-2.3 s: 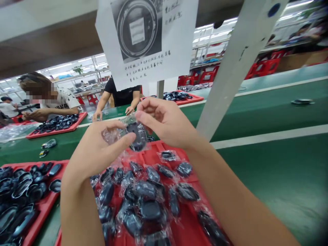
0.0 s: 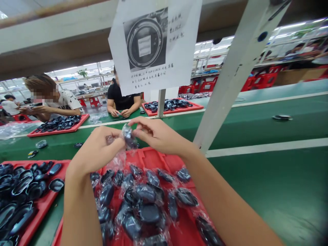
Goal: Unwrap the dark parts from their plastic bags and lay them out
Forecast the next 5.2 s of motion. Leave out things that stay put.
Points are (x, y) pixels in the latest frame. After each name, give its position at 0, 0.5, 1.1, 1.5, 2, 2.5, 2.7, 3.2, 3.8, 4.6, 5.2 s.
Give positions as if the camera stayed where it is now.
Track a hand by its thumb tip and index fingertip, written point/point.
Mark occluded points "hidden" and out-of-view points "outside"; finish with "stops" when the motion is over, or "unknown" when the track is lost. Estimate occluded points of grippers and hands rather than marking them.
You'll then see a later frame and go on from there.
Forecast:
crumpled clear plastic bags: (115, 150) (112, 134) (114, 136) (118, 135) (107, 137) (121, 144) (117, 137) (126, 138) (121, 139) (117, 143) (117, 150)
dark oval plastic shell: (130, 137) (130, 130) (130, 128) (143, 142) hidden hidden hidden hidden hidden hidden hidden
dark oval plastic shell: (136, 171) (136, 171) (136, 171) (136, 171) (126, 148) (132, 129) (126, 129) (137, 120) (141, 140) hidden hidden
dark oval plastic shell: (165, 176) (165, 176) (165, 176) (165, 176) (165, 176) (165, 176) (165, 176) (165, 176) (165, 176) (128, 127) (135, 138)
left hand: (121, 138)/(117, 149) (129, 131)/(121, 138) (128, 129)/(120, 140) (118, 133)/(124, 124) (119, 126)/(109, 129) (129, 129)/(133, 129) (127, 127)/(121, 136) (131, 127)/(129, 137) (121, 133)/(127, 132) (132, 130)/(125, 123) (132, 135)/(124, 146)
right hand: (133, 130)/(131, 131) (134, 126)/(146, 134) (134, 123)/(138, 127) (147, 139)/(145, 141) (130, 147)/(133, 150) (138, 114)/(149, 129) (131, 124)/(144, 130) (138, 113)/(135, 119) (147, 143)/(145, 142) (137, 121)/(139, 125) (141, 121)/(155, 135)

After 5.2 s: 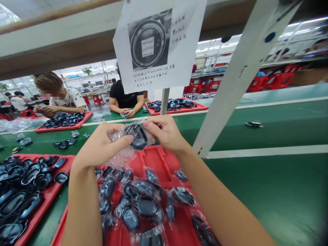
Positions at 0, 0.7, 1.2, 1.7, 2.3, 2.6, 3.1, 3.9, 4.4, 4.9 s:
crumpled clear plastic bags: (119, 147) (121, 137) (116, 141) (119, 140) (118, 139) (123, 146) (125, 134) (115, 134) (114, 140) (136, 156)
dark oval plastic shell: (136, 136) (147, 141) hidden hidden hidden hidden hidden hidden hidden hidden
dark oval plastic shell: (152, 176) (152, 176) (149, 155) (133, 136) (132, 131) (139, 138) (136, 122) (136, 137) hidden hidden
dark oval plastic shell: (127, 177) (127, 177) (127, 177) (127, 177) (127, 177) (127, 177) (127, 177) (127, 177) (135, 124) (144, 136)
left hand: (133, 133)/(126, 143) (122, 132)/(126, 125) (121, 135)/(120, 141) (135, 136)/(126, 143) (133, 131)/(129, 139) (134, 135)/(132, 142) (132, 123)/(122, 138) (112, 128)/(116, 127) (127, 123)/(106, 136) (140, 137)/(133, 144)
right hand: (142, 120)/(155, 134) (150, 138)/(152, 141) (149, 153)/(143, 147) (134, 133)/(125, 124) (132, 128)/(151, 136) (142, 122)/(154, 135) (144, 113)/(141, 120) (122, 168)/(118, 170) (138, 122)/(147, 131) (147, 121)/(163, 135)

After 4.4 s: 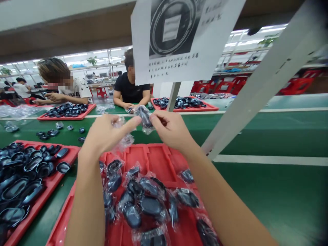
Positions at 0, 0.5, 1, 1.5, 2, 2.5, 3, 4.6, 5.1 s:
crumpled clear plastic bags: (122, 135) (148, 154) (139, 151) (127, 132) (123, 135) (114, 114) (105, 126) (120, 125) (203, 151)
dark oval plastic shell: (145, 119) (157, 133) (151, 128) (156, 141) (148, 135) (141, 130) hidden hidden hidden
dark oval plastic shell: (188, 176) (188, 176) (188, 176) (188, 176) (170, 164) (151, 150) (131, 136) (140, 127) hidden
dark oval plastic shell: (133, 172) (133, 172) (133, 172) (133, 172) (133, 172) (133, 172) (133, 172) (133, 172) (160, 166)
left hand: (138, 117)/(114, 130) (154, 133)/(145, 141) (144, 126)/(125, 138) (128, 127)/(117, 135) (118, 123)/(126, 127) (121, 90)/(109, 111) (128, 109)/(106, 127) (117, 121)/(115, 120) (192, 142)/(180, 148)
right hand: (150, 117)/(159, 128) (168, 116)/(180, 134) (176, 102)/(167, 111) (158, 135)/(155, 136) (150, 160)/(148, 153) (140, 142)/(139, 138) (131, 131)/(130, 128) (139, 127)/(139, 128) unknown

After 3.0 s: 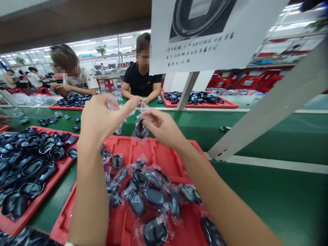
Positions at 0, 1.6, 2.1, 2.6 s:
crumpled clear plastic bags: (116, 115) (131, 116) (235, 145) outside
dark oval plastic shell: (141, 127) (149, 121) hidden hidden
dark oval plastic shell: (139, 163) (139, 163) (168, 160) (221, 154)
left hand: (140, 98)/(117, 116) (128, 111)/(126, 110) (223, 134)/(206, 139) outside
right hand: (141, 123)/(140, 120) (147, 121)/(148, 122) unknown

